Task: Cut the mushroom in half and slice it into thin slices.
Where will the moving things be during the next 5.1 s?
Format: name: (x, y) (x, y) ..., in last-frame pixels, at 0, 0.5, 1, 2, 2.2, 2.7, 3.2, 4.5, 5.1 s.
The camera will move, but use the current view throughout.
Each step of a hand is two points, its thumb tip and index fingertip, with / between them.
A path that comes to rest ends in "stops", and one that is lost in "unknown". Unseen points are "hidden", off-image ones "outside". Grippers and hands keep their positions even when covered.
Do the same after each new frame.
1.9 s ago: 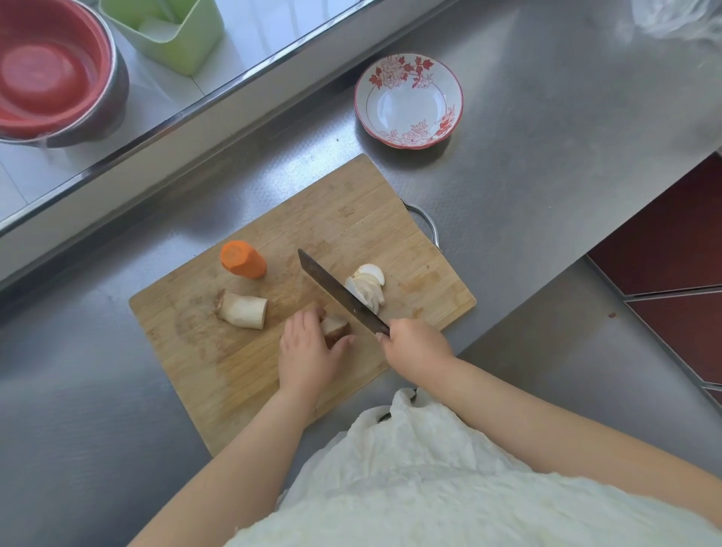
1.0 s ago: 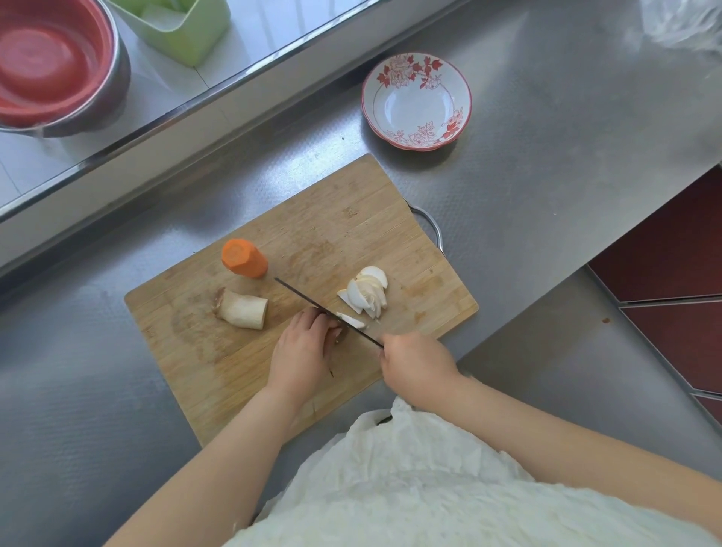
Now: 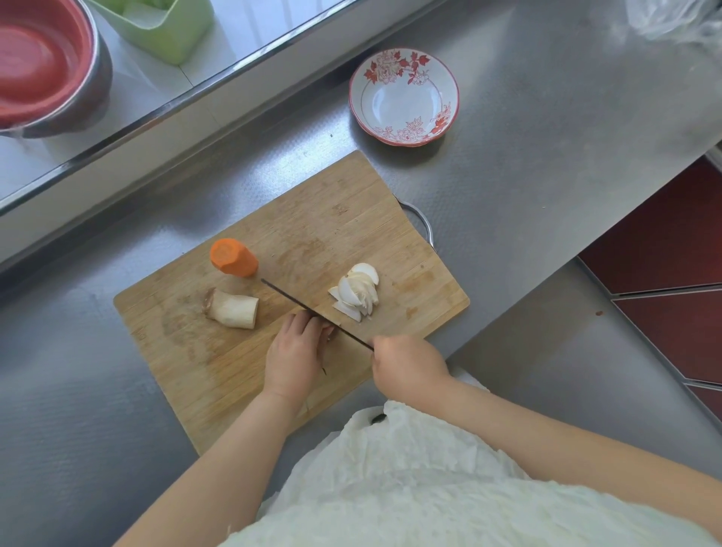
right hand: (383, 348)/(378, 352) (377, 348)/(376, 353) (383, 350)/(378, 355) (374, 350)/(381, 363) (382, 359)/(375, 359) (371, 352)/(369, 354) (376, 356)/(376, 362) (372, 361)/(369, 361) (367, 357)/(367, 360)

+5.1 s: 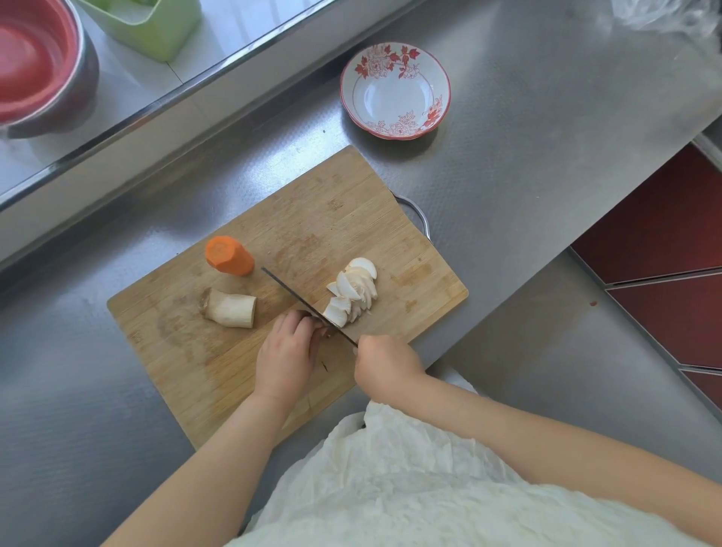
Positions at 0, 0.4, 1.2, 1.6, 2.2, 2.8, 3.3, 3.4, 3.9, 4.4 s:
dark steel cleaver: (310, 307) (317, 309) (316, 305) (311, 310) (310, 311) (321, 307) (327, 312) (328, 312) (321, 309) (314, 308)
right hand: (368, 351)/(368, 354) (370, 351)/(374, 363) (362, 347)/(368, 353) (368, 353)/(371, 362) (367, 359)/(366, 364) (358, 346)/(368, 357) (374, 346)/(385, 358) (374, 346)/(386, 359) (370, 346)/(383, 360) (373, 350)/(372, 359)

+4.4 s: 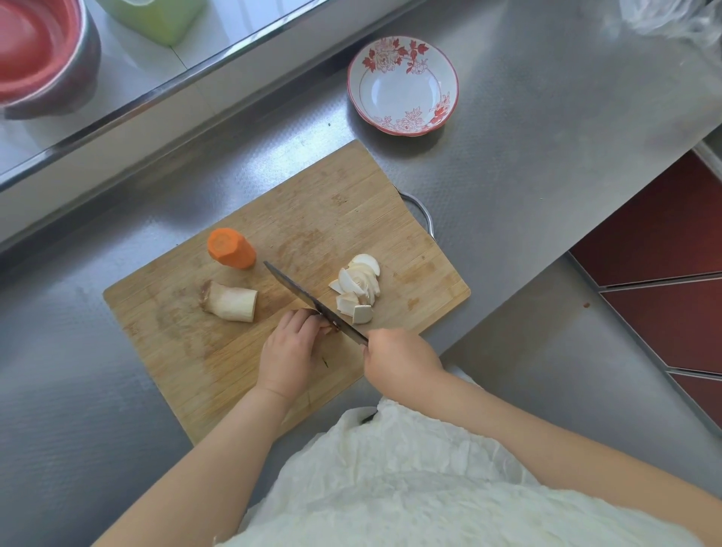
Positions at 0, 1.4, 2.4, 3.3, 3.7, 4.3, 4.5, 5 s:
left hand: (322, 325)/(319, 325) (322, 326)/(320, 325) (305, 338)/(310, 328) (303, 338)/(309, 327) (303, 336)/(307, 328) stops

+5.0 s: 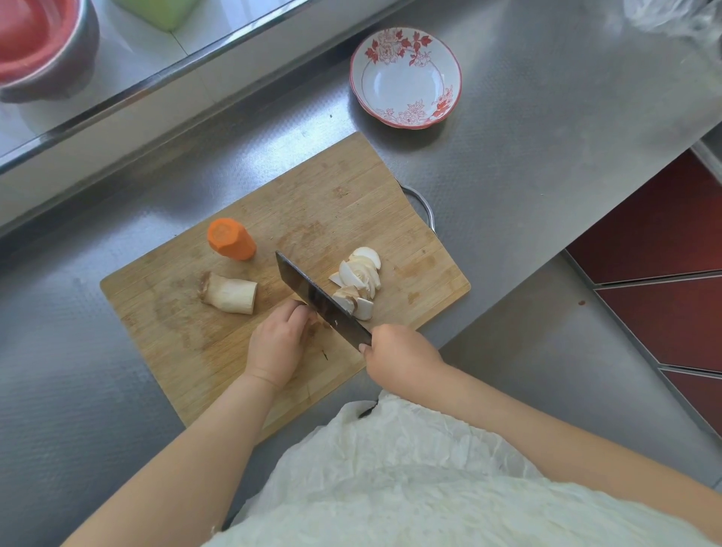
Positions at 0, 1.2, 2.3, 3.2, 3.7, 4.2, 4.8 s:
dark steel cleaver: (323, 301) (332, 317) (357, 290) (349, 303) (350, 291) (314, 310) (309, 313)
pale king oyster mushroom half: (229, 293) (229, 293) hidden hidden (243, 305) (292, 334) (294, 337)
left hand: (303, 324)/(305, 320) (277, 316)/(282, 308) (242, 246)/(250, 246) (242, 250)/(248, 248) (259, 319)/(243, 282) (308, 349)/(273, 331) (285, 340)/(286, 338)
right hand: (364, 341)/(375, 354) (373, 346)/(385, 356) (428, 303)/(417, 283) (419, 325)/(413, 304) (402, 319)/(397, 303) (364, 335)/(357, 331) (356, 345)/(367, 352)

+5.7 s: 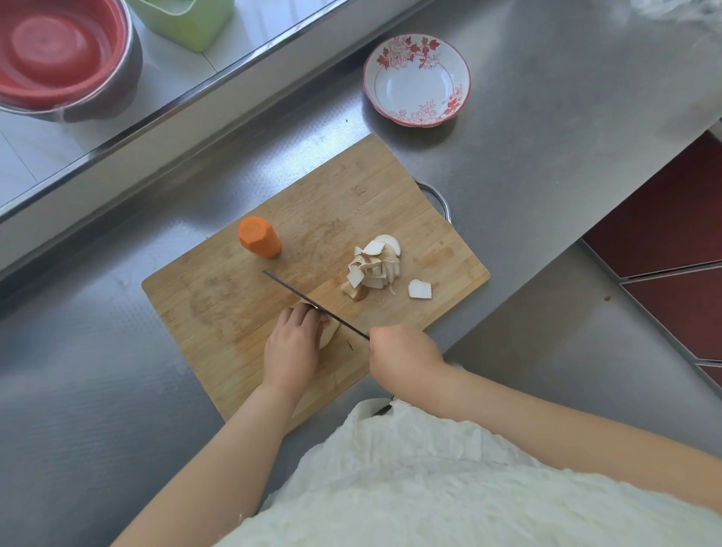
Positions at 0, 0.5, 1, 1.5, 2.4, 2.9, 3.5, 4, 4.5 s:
right hand: (388, 345)/(379, 346) (375, 336)/(379, 340) (389, 350)/(381, 352) (381, 349)/(373, 349) (382, 350)/(374, 352) (373, 349)/(368, 353) (367, 336)/(374, 343) (374, 348)/(373, 354) (362, 341)/(365, 344)

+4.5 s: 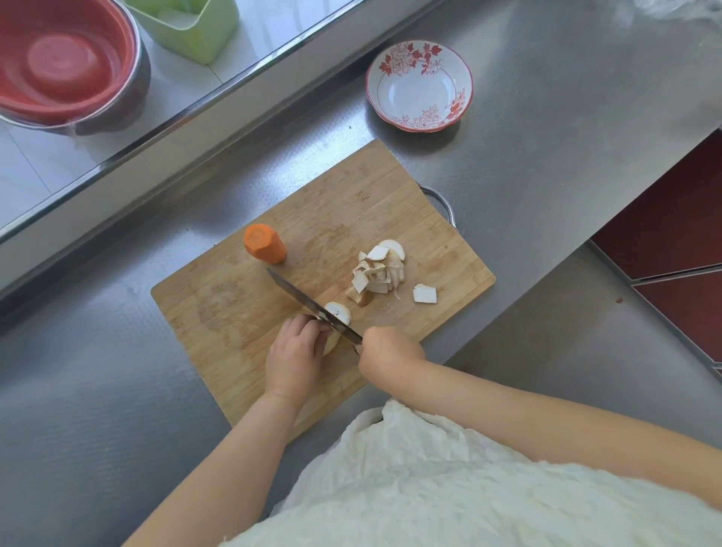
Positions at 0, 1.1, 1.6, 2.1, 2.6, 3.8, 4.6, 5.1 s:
dark steel cleaver: (316, 307) (311, 310) (322, 302) (316, 314) (313, 312) (308, 315) (306, 318) (319, 309)
left hand: (325, 329)/(322, 332) (324, 330)/(320, 333) (321, 334)/(316, 338) (321, 339)/(318, 337) (320, 338)/(317, 339) (318, 341)/(316, 339) (317, 346)/(315, 343) (314, 346)/(313, 347)
right hand: (367, 346)/(370, 349) (376, 352)/(372, 355) (362, 339)/(373, 347) (371, 355)/(374, 362) (359, 349)/(366, 354) (359, 351)/(363, 355) (363, 356)/(367, 361) (351, 348)/(366, 354)

